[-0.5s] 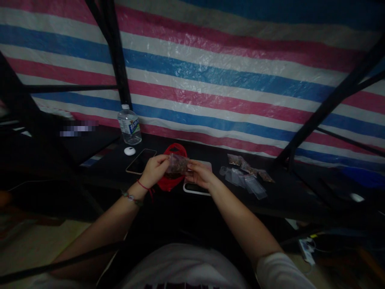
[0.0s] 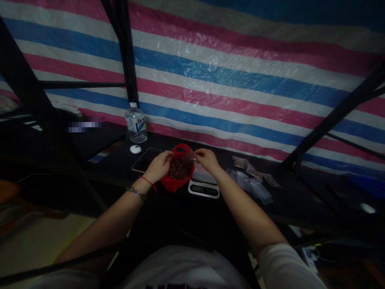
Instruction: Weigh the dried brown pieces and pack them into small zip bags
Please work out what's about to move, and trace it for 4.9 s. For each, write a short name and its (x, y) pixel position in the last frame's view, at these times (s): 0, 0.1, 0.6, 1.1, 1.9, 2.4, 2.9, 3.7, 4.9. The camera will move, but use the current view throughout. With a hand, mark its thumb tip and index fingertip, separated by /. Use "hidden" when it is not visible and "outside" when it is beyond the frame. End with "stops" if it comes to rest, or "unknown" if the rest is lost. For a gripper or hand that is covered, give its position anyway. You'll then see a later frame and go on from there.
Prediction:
small clear zip bag of brown pieces: (185, 159) (187, 157) (186, 161) (183, 159) (227, 175) (267, 193) (273, 192) stops
left hand: (170, 159)/(175, 156) (173, 162)/(178, 159) (177, 171)/(183, 171) (180, 163)/(176, 151) (194, 173)/(193, 159) (187, 166)/(185, 162) (186, 166)/(184, 163) (184, 163)/(181, 161) (230, 174)/(232, 169)
right hand: (194, 156)/(192, 155) (195, 155)/(191, 154) (192, 153)/(191, 154) (194, 157)/(193, 154) (227, 172)/(222, 166) (266, 194)/(260, 190) (267, 173)/(270, 172) (258, 175)/(255, 167) unknown

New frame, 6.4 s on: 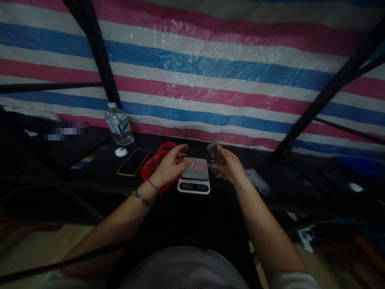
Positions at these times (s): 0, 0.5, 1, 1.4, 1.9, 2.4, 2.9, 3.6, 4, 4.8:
small clear zip bag of brown pieces: (216, 157) (187, 174) (193, 183) (191, 190) (189, 185) (164, 166) (158, 155) (156, 159) (158, 159) (193, 177)
left hand: (190, 161)/(188, 147) (186, 175)/(185, 178) (193, 181)/(192, 184) (195, 185)/(193, 188) (183, 181)/(183, 186) (164, 161)/(165, 164) (156, 160)/(158, 151) (176, 171)/(163, 147) (175, 168)/(167, 149) (186, 175)/(186, 163)
right hand: (221, 151)/(214, 151) (200, 169)/(199, 167) (189, 186)/(185, 180) (196, 184)/(191, 190) (200, 181)/(202, 187) (183, 169)/(183, 163) (177, 153)/(176, 152) (173, 153)/(172, 154) (179, 154)/(177, 152) (210, 166)/(210, 166)

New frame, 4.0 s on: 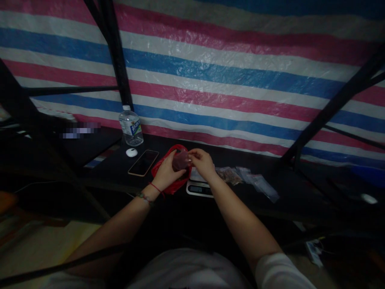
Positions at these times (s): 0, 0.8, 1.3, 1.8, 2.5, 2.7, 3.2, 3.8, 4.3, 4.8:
small clear zip bag of brown pieces: (182, 161) (217, 176) (253, 176) (263, 183) stops
small clear zip bag of brown pieces: hidden hidden (228, 174) (231, 171) (201, 177) (198, 181) (201, 189) (201, 189) (200, 192) (200, 194)
left hand: (185, 170)/(177, 151) (197, 177)/(196, 166) (173, 169)/(174, 168) (179, 168)/(180, 166) (199, 182)/(196, 186) (200, 181)/(199, 185) (204, 185)/(202, 190) (202, 184)/(201, 191) (203, 189)/(203, 195) (198, 194)/(196, 201)
right hand: (189, 156)/(188, 155) (221, 170)/(220, 169) (256, 174)/(260, 171) (235, 174)/(237, 174) (209, 178)/(210, 171) (202, 185)/(199, 179) (202, 188)/(196, 192) (202, 187)/(197, 193) (202, 191)/(198, 194) (204, 195)/(206, 201)

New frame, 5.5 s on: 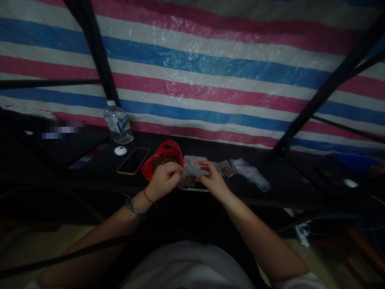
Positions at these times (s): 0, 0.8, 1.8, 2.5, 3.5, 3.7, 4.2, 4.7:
small clear zip bag of brown pieces: (189, 176) (184, 170) (162, 156) (152, 150) (152, 153) (153, 154) (181, 168) (192, 167)
left hand: (178, 173)/(180, 180) (182, 180)/(189, 159) (170, 162)/(166, 152) (162, 155)/(155, 146) (161, 152)/(155, 152) (160, 150)/(158, 152) (184, 166)/(182, 161) (186, 168)/(185, 167)
right hand: (197, 176)/(198, 168) (187, 174)/(187, 172) (186, 173)/(185, 167) (192, 178)/(189, 175) (190, 182)/(187, 182) (189, 183)/(186, 182) (189, 180)/(188, 169) (201, 168)/(200, 173)

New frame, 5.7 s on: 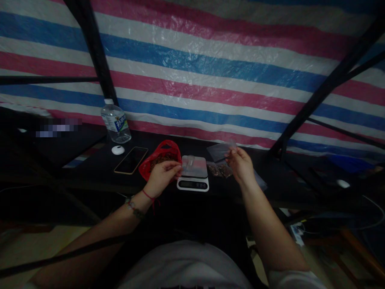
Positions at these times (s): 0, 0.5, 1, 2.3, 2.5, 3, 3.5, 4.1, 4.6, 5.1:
small clear zip bag of brown pieces: (221, 152) (244, 170) (249, 173) stops
small clear zip bag of brown pieces: (225, 169) (225, 169) (225, 169) (195, 185) (193, 179) (191, 183) (191, 186) (187, 180) (183, 174) (179, 166)
left hand: (183, 167)/(182, 167) (177, 162)/(176, 162) (179, 165)/(178, 164) (190, 184)/(186, 187) (190, 184)/(187, 188) (191, 178)/(187, 183) (191, 186)/(187, 189) (178, 179)/(180, 185) (171, 169)/(168, 175) (166, 159)/(166, 159)
right hand: (231, 151)/(231, 150) (254, 165)/(257, 162) (240, 167)/(244, 163) (198, 192)/(192, 175) (196, 181)/(196, 166) (185, 187)/(185, 184) (191, 187)/(192, 195) (193, 183)/(196, 190) (192, 177)/(191, 175) (190, 169)/(192, 171)

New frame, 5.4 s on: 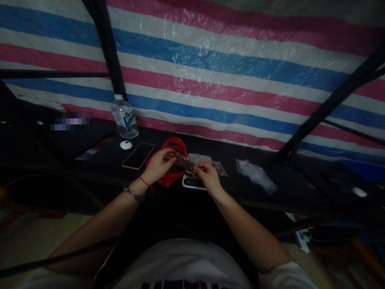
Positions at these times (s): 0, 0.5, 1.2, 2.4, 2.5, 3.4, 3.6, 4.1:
small clear zip bag of brown pieces: (183, 163) (182, 166) (174, 152) (180, 149) (178, 151) (194, 165) (196, 190) (242, 170)
left hand: (177, 159)/(176, 153) (175, 157)/(175, 159) (165, 156)/(164, 152) (167, 154)/(166, 152) (168, 154)/(166, 152) (187, 170)/(186, 167) (194, 181)/(194, 182) (183, 166)/(184, 166)
right hand: (193, 168)/(195, 168) (193, 168)/(194, 169) (189, 175)/(189, 163) (189, 148)/(187, 147) (188, 149)/(186, 148) (202, 168)/(202, 160) (198, 178)/(198, 177) (243, 161)/(240, 158)

